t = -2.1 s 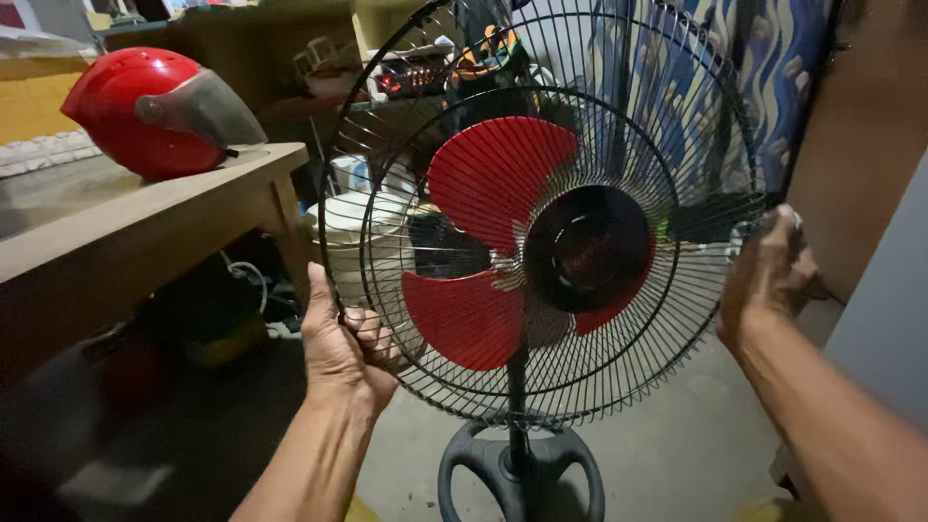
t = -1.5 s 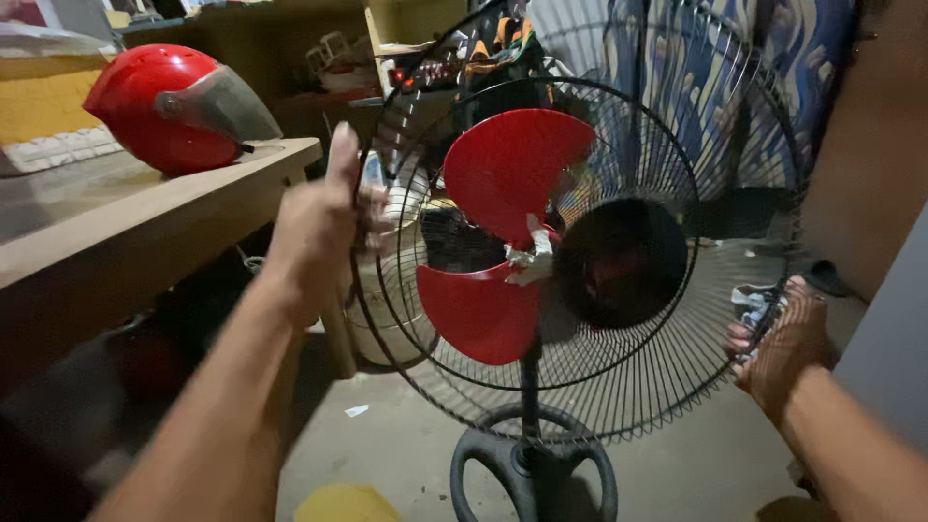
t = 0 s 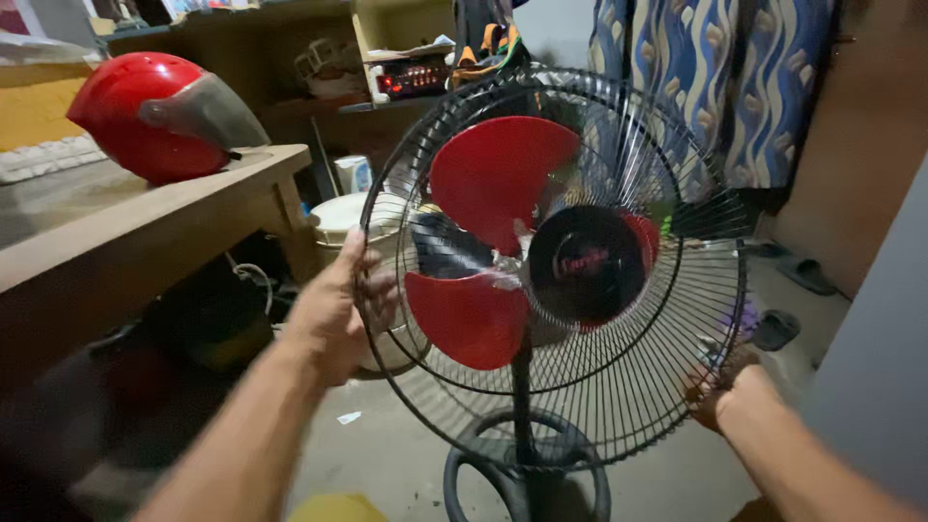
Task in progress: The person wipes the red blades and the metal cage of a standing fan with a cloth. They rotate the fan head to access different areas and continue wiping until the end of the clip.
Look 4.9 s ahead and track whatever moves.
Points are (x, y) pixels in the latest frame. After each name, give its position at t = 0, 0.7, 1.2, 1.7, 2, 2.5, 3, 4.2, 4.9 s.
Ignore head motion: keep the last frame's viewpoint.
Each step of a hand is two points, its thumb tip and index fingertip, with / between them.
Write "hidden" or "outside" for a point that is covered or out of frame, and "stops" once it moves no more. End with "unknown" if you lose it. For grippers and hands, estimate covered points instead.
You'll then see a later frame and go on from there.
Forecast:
black wire fan grille: (566, 268) (553, 273) (557, 232) (566, 266) (566, 280) (566, 286) (585, 285) (549, 156) (507, 152)
light blue patterned cloth: (710, 355) (770, 301) (481, 253) (578, 125) (544, 127) (561, 250) (499, 196) (481, 299) (627, 109)
left hand: (352, 234)/(376, 260) (330, 260)/(345, 317) (344, 225)/(371, 277) (366, 224)/(373, 285) (382, 223)/(395, 277) (397, 219)/(405, 270) (398, 211)/(413, 249) (312, 191)/(340, 253) (265, 225)/(315, 274)
right hand: (722, 349)/(713, 351) (755, 301)/(761, 300) (497, 278)/(498, 233) (557, 184)/(567, 150) (551, 179)/(537, 146) (574, 289)/(560, 245) (516, 253)/(492, 217) (507, 347)/(471, 321) (626, 154)/(627, 117)

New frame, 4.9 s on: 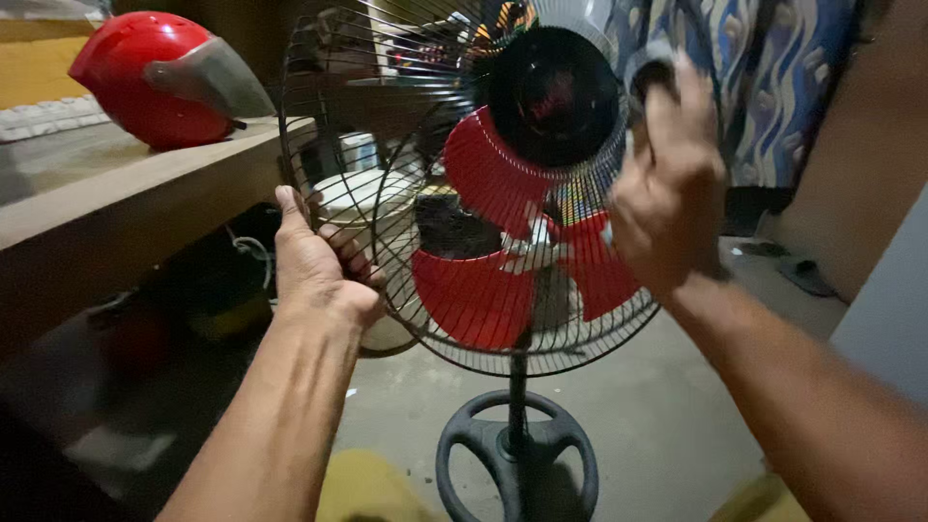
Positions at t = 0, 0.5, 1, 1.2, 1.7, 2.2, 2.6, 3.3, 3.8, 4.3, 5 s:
black wire fan grille: (522, 123) (520, 124) (519, 162) (518, 187) (522, 215) (530, 234) (534, 251) (526, 246) (531, 249) (541, 259) (537, 248)
light blue patterned cloth: (652, 80) (658, 103) (653, 144) (681, 154) (678, 147) (700, 148) (702, 154) (639, 158) (627, 164) (651, 149) (645, 177)
left hand: (267, 190)/(319, 243) (258, 184)/(307, 248) (269, 204)/(310, 273) (268, 226)/(311, 297) (274, 244)/(312, 316) (283, 253)/(316, 322) (301, 253)/(324, 322) (288, 254)/(316, 323) (294, 239)/(313, 309) (303, 243)/(318, 311) (320, 213)/(327, 282)
right hand: (647, 128)/(652, 89) (660, 152)/(664, 107) (649, 174)/(660, 141) (688, 164)/(689, 144) (686, 127)/(673, 104) (697, 138)/(687, 116) (688, 162)/(687, 133) (632, 180)/(637, 157) (622, 193)/(624, 163) (639, 191)/(643, 158) (646, 213)/(645, 182)

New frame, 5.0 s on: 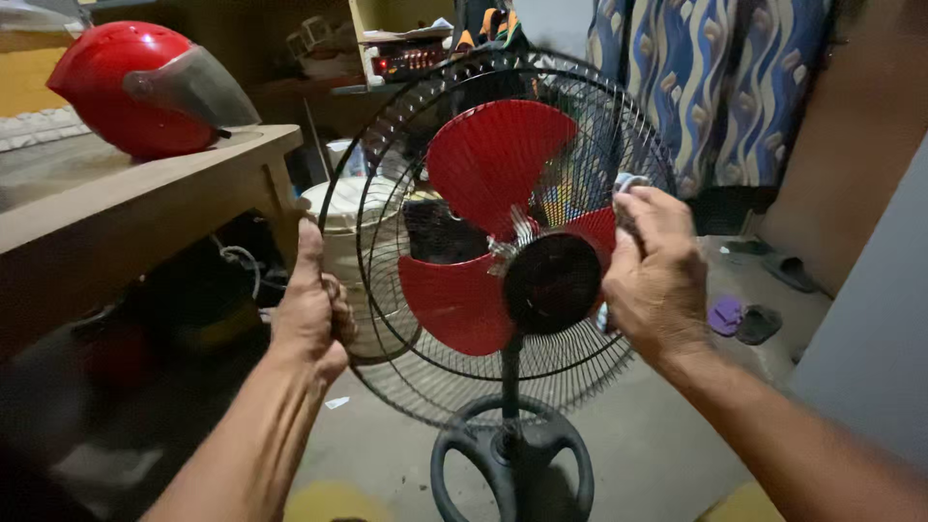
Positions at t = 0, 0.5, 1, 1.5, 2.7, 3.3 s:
black wire fan grille: (525, 261) (538, 238) (534, 251) stops
light blue patterned cloth: (629, 191) (741, 178) (720, 196) (713, 197) (662, 388) hidden
left hand: (307, 228)/(315, 298) (331, 179)/(371, 217) (345, 184)/(371, 221) (344, 190)/(373, 225) (342, 227)/(368, 278) (407, 242)/(365, 259)
right hand: (632, 226)/(630, 195) (716, 159)/(704, 202) (698, 177)/(695, 215) (696, 175)/(692, 209) (693, 213)/(734, 223) (696, 191)/(653, 226)

